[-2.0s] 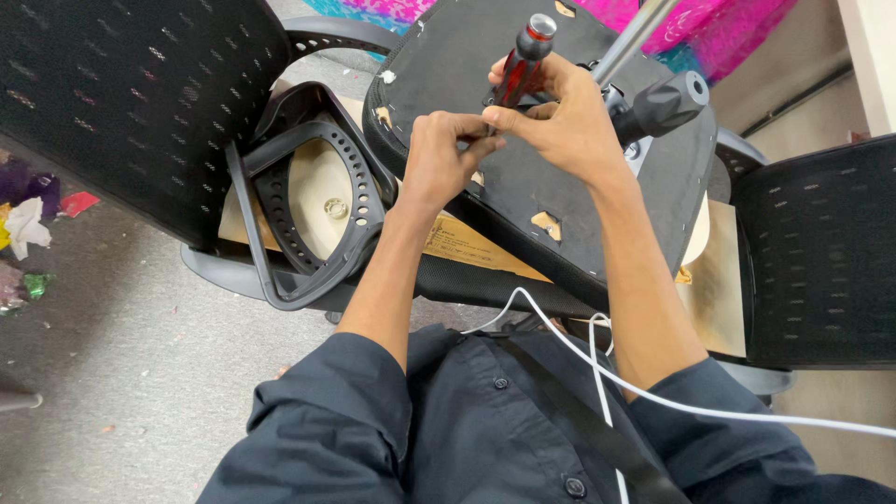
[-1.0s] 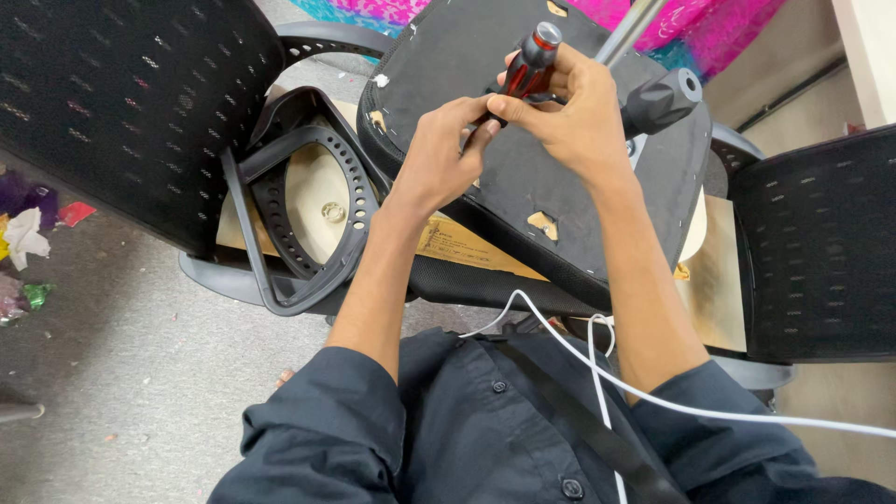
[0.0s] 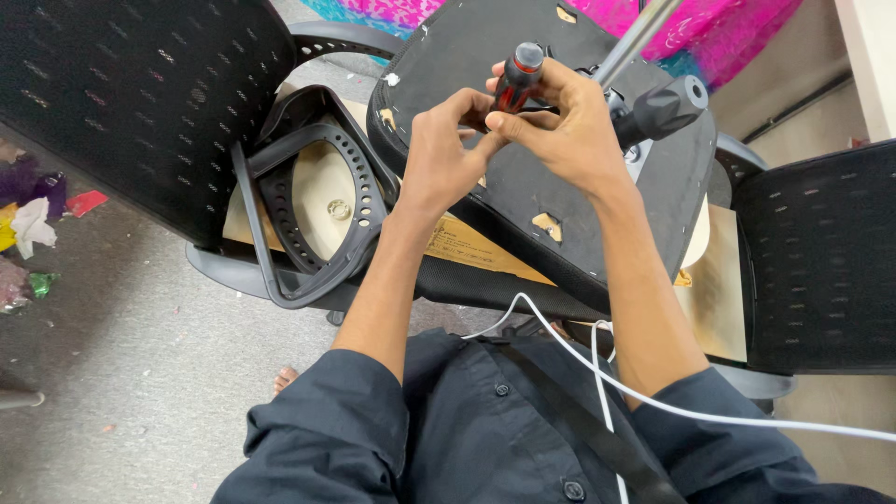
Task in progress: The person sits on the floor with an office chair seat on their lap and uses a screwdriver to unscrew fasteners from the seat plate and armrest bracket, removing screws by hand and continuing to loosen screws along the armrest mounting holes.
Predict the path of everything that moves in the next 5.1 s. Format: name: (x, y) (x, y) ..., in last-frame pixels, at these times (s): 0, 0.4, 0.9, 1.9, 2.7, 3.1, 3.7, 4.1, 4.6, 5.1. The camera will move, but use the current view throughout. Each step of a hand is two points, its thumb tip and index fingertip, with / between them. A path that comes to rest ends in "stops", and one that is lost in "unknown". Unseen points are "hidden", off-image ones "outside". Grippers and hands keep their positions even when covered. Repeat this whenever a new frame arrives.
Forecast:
red and black screwdriver: (508, 97) (512, 103) (513, 101) (513, 96) (521, 95) (518, 92) (521, 95) (532, 104) stops
right hand: (493, 123)/(501, 75) (486, 127)/(514, 89) (485, 124)/(515, 85) (487, 120)/(514, 81) (497, 123)/(511, 79) (496, 123)/(512, 77) (496, 127)/(508, 80) (499, 131)/(512, 94) (495, 133)/(522, 110) (498, 129)/(527, 95)

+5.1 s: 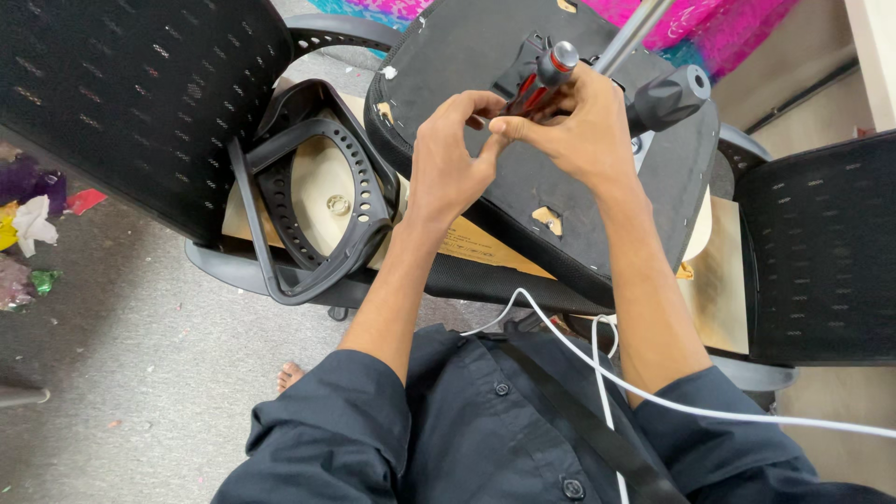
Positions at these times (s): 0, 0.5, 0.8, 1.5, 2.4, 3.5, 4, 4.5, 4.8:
red and black screwdriver: (529, 97) (524, 93) (519, 94) (518, 95) (521, 99) (514, 91) (517, 92) (516, 96) (513, 105)
right hand: (494, 126)/(524, 90) (494, 122)/(518, 91) (500, 119)/(507, 75) (495, 126)/(518, 93) (496, 127)/(503, 76) (485, 125)/(507, 88) (490, 123)/(506, 88) (490, 130)/(502, 87) (483, 132)/(503, 99)

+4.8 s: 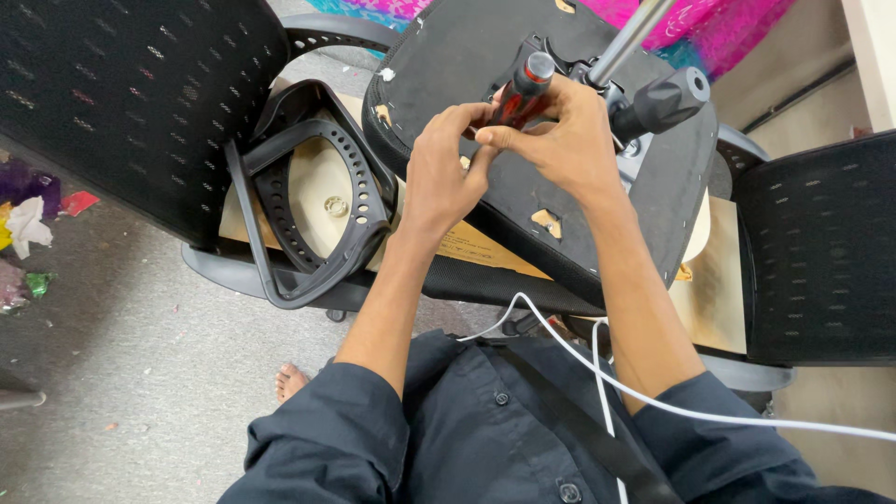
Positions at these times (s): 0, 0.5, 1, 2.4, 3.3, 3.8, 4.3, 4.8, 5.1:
right hand: (483, 135)/(503, 102) (487, 137)/(509, 99) (490, 132)/(511, 88) (481, 129)/(501, 91) (483, 134)/(498, 92) (488, 128)/(501, 87) (491, 126)/(504, 83) (489, 128)/(501, 90) (480, 133)/(505, 100)

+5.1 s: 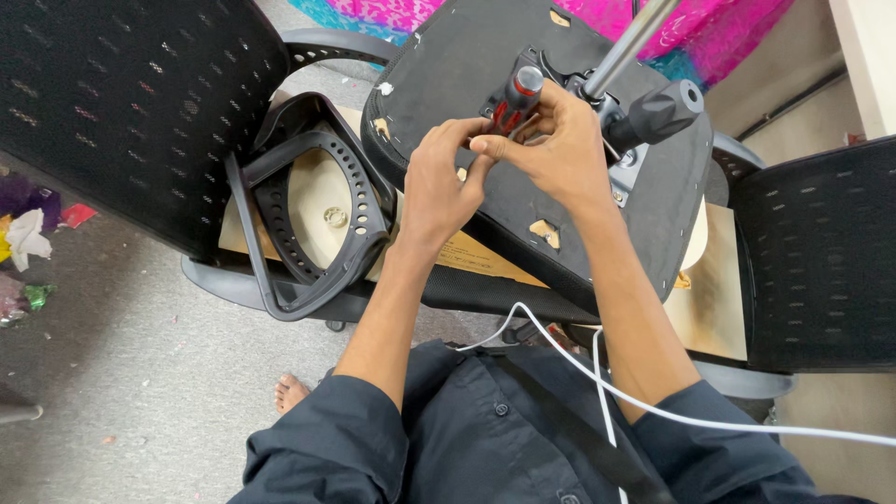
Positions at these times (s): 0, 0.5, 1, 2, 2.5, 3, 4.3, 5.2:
left hand: (488, 153)/(485, 123) (490, 151)/(483, 120) (490, 152)/(479, 122) (487, 151)/(482, 116) (488, 141)/(483, 116) (485, 144)/(485, 118) (492, 159)/(484, 127) (431, 187)/(431, 153)
right hand: (476, 144)/(500, 111) (475, 141)/(498, 107) (478, 139)/(509, 107) (484, 138)/(503, 111) (485, 138)/(493, 93) (480, 139)/(492, 100) (467, 139)/(503, 140) (480, 137)/(498, 108)

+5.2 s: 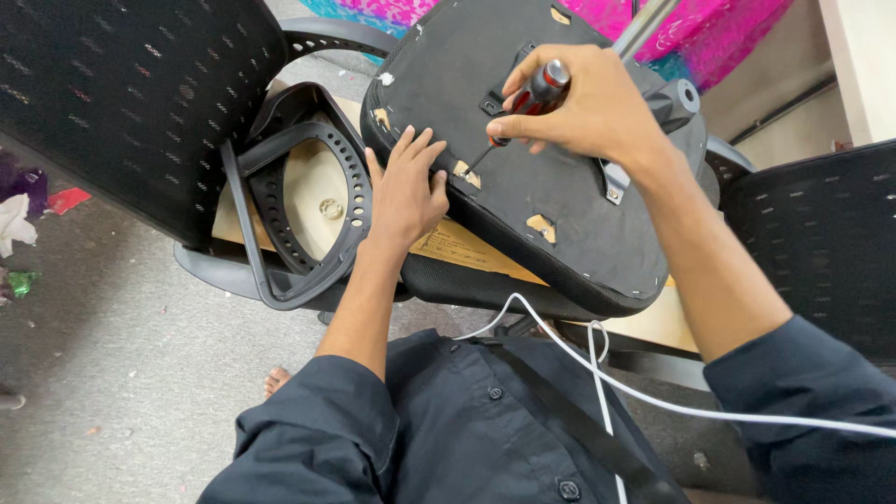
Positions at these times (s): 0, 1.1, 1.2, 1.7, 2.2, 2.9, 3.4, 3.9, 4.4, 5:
red and black screwdriver: (519, 113) (511, 128) (508, 133) (521, 123) (512, 134) (516, 127) (523, 128) (512, 134) (525, 131) (507, 126)
right hand: (495, 130)/(514, 102) (522, 135)/(515, 126) (518, 134)/(521, 133) (528, 140)/(528, 98) (518, 121)/(546, 135) (528, 130)/(522, 119) (526, 154)/(498, 95) (520, 128)/(518, 125) (549, 153)/(511, 117) (506, 107)/(514, 117)

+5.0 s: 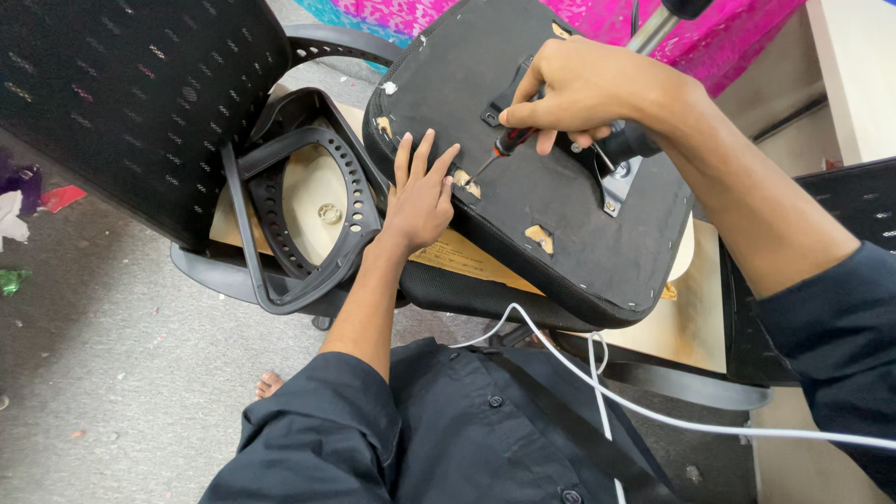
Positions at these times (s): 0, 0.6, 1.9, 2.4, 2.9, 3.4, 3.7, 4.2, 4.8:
red and black screwdriver: (511, 139) (520, 133) (512, 139) (518, 140) (546, 155) (521, 213) (482, 233) (459, 240) (462, 205)
black perforated plastic armrest: (356, 189) (356, 189) (356, 189) (356, 189) (356, 189) (350, 189) (361, 189) (357, 220) (351, 188)
left hand: (448, 183)/(455, 148) (447, 183)/(454, 148) (446, 182)/(454, 148) (445, 182)/(452, 147) (414, 187)/(386, 138) (302, 264)/(230, 242) (284, 276)/(284, 288) (285, 344)/(284, 343) (276, 378)/(276, 344)
right hand: (511, 120)/(518, 129) (532, 146)/(522, 109) (522, 135)/(519, 125) (526, 113)/(540, 128) (559, 137)/(572, 157) (544, 198)/(545, 231) (504, 221)/(500, 243) (480, 245)/(470, 255) (480, 204)/(481, 237)

